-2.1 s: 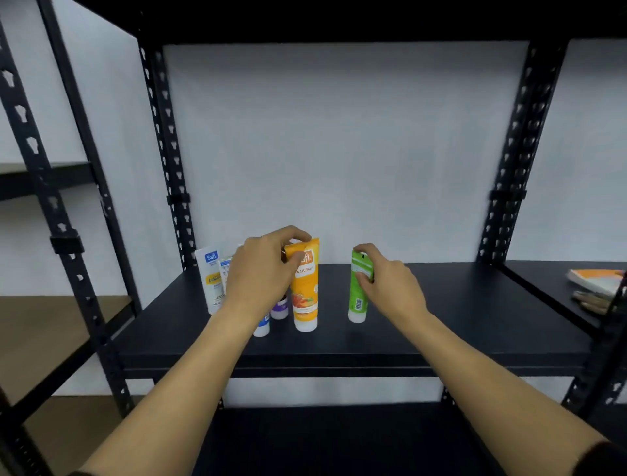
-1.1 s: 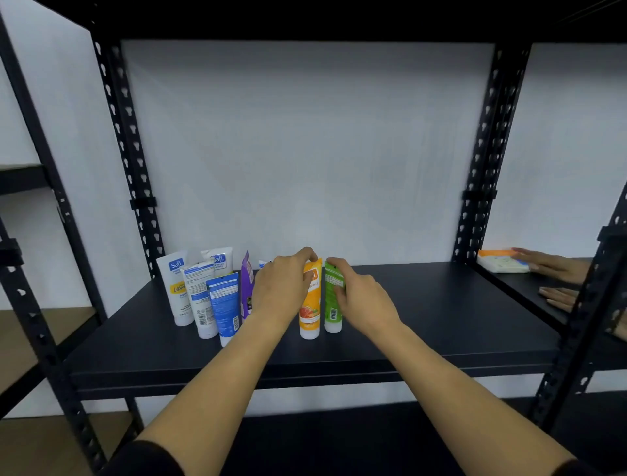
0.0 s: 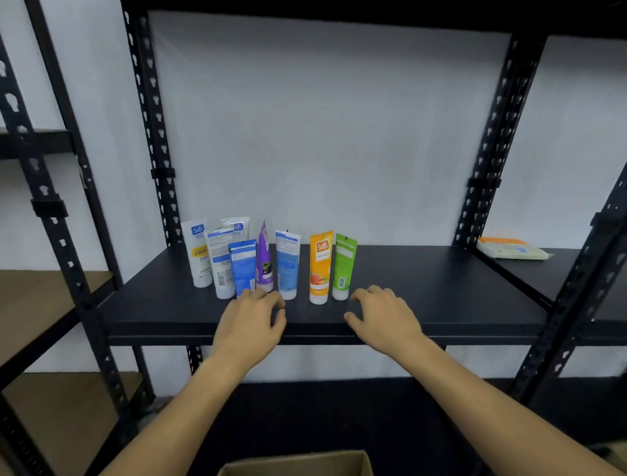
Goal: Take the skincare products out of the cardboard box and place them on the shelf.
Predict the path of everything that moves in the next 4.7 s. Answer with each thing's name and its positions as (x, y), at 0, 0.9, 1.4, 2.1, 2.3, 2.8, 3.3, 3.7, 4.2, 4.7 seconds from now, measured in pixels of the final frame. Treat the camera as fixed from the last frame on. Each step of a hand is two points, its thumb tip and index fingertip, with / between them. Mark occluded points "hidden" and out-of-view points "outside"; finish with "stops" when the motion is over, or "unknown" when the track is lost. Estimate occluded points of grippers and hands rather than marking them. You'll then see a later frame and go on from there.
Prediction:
left hand: (282, 307)/(282, 301) outside/(258, 475) outside outside outside outside/(272, 468) outside outside outside outside
right hand: (345, 309)/(353, 293) outside outside outside outside outside outside outside outside outside

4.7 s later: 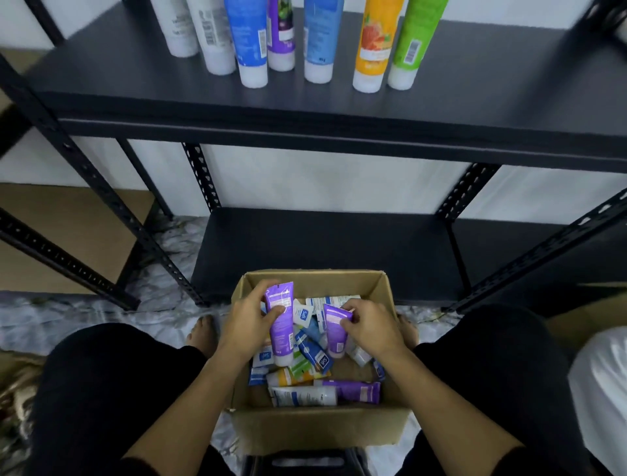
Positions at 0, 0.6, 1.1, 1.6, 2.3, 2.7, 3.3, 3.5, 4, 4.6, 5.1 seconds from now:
purple tube with white cap: (281, 323) (287, 233) (356, 10) outside outside outside outside outside stops
purple tube with white cap: (337, 331) (353, 224) (476, 33) outside (444, 38) (441, 41) (435, 42) (436, 40) (449, 40) stops
left hand: (283, 306)/(280, 285) (293, 214)/(284, 179) outside outside outside outside outside outside outside (297, 162)/(290, 129) (273, 287)/(271, 273)
right hand: (343, 320)/(340, 309) (363, 213)/(365, 177) outside outside outside outside outside outside outside (353, 176)/(356, 127) (329, 297)/(335, 272)

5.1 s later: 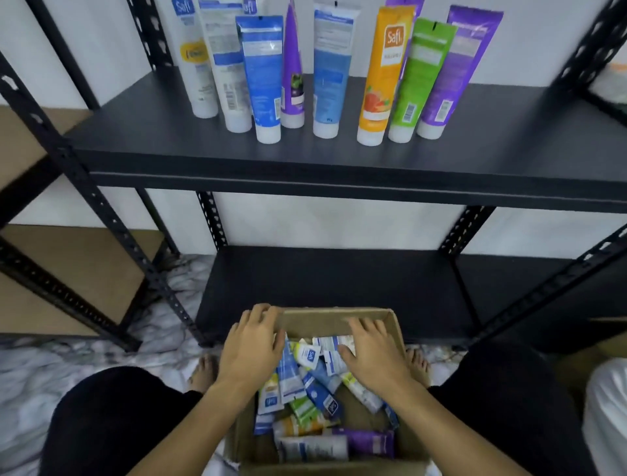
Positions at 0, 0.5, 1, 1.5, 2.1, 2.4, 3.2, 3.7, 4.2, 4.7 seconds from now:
white, yellow and light blue tube: (288, 373) (288, 373) (288, 373) (288, 373) (289, 345) (292, 356) (305, 266) (329, 107) (310, 63) (307, 79)
large white tube with yellow band: (335, 361) (335, 361) (335, 361) (349, 356) (345, 342) (350, 338) (379, 254) (441, 132) (439, 70) (388, 74)
left hand: (282, 330)/(280, 315) (294, 373)/(297, 346) (294, 404)/(298, 354) (292, 411)/(296, 361) (300, 370)/(305, 346) (287, 351)/(293, 335) (293, 243)/(303, 224) (323, 22)/outside outside outside
right hand: (338, 340)/(343, 314) (340, 371)/(341, 350) (339, 373)/(330, 348) (336, 384)/(327, 349) (355, 349)/(341, 336) (354, 339)/(342, 324) (389, 239)/(376, 207) (463, 102)/(454, 41) (463, 23)/outside (411, 16)/outside

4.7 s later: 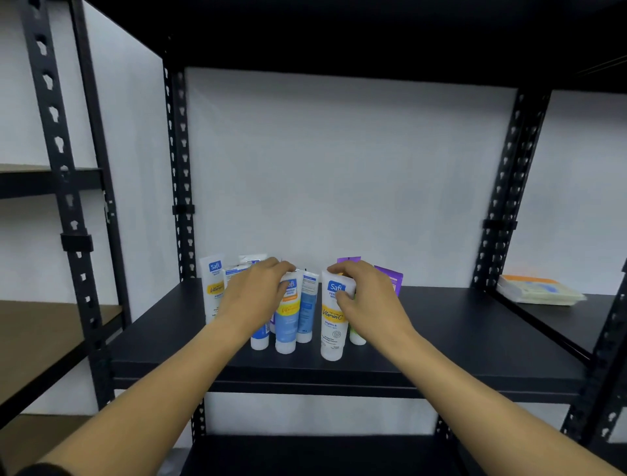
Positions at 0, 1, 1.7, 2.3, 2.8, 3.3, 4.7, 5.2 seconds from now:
large white tube with yellow band: (335, 316) (308, 315) stops
left hand: (287, 274)/(293, 260) (278, 286)/(283, 267) (253, 378)/(261, 341) outside outside outside outside unknown
right hand: (343, 290)/(331, 268) (308, 287)/(308, 267) (327, 358)/(333, 315) outside outside outside outside unknown

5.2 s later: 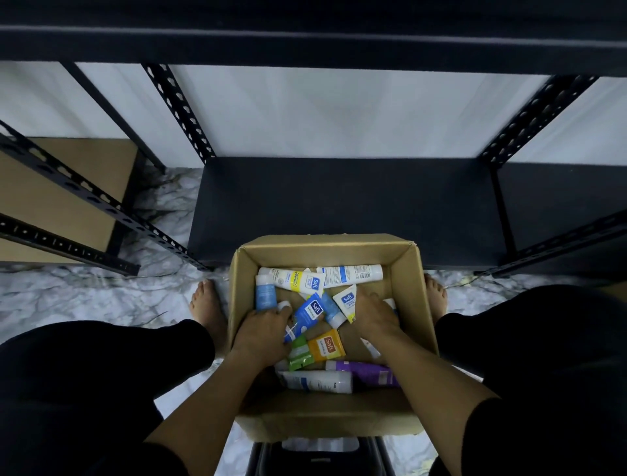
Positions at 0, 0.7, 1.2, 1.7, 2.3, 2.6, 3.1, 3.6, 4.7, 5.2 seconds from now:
blue Safi Naturals tube: (312, 301) (297, 249) hidden hidden outside outside outside outside outside outside
small white tube with yellow band: (355, 292) (357, 256) outside hidden hidden outside outside outside stops

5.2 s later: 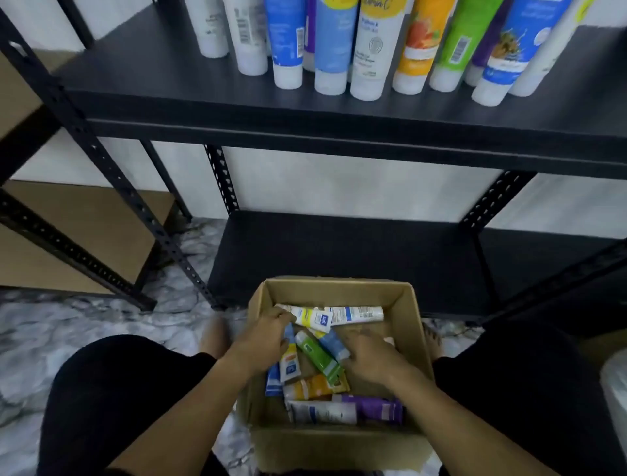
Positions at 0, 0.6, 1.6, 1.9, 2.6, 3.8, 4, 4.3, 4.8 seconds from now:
white, yellow and light blue tube: (288, 357) (289, 354) (305, 348) (301, 328) (300, 318) (297, 287) (318, 234) (450, 7) outside
white, yellow and light blue tube: (329, 341) (329, 341) (331, 341) (331, 341) (327, 338) (334, 273) (373, 222) (535, 63) outside
left hand: (286, 334)/(295, 314) (289, 348)/(298, 334) (294, 344)/(303, 320) (289, 371)/(280, 346) (301, 332)/(283, 320) (309, 303)/(280, 271) (330, 260)/(295, 214) (423, 115)/(377, 18) (511, 42)/outside
right hand: (337, 361)/(336, 334) (336, 360)/(338, 347) (348, 345)/(343, 332) (338, 348)/(339, 336) (331, 342)/(336, 339) (332, 319)/(349, 280) (355, 277)/(391, 234) (472, 148)/(568, 75) (607, 55)/outside

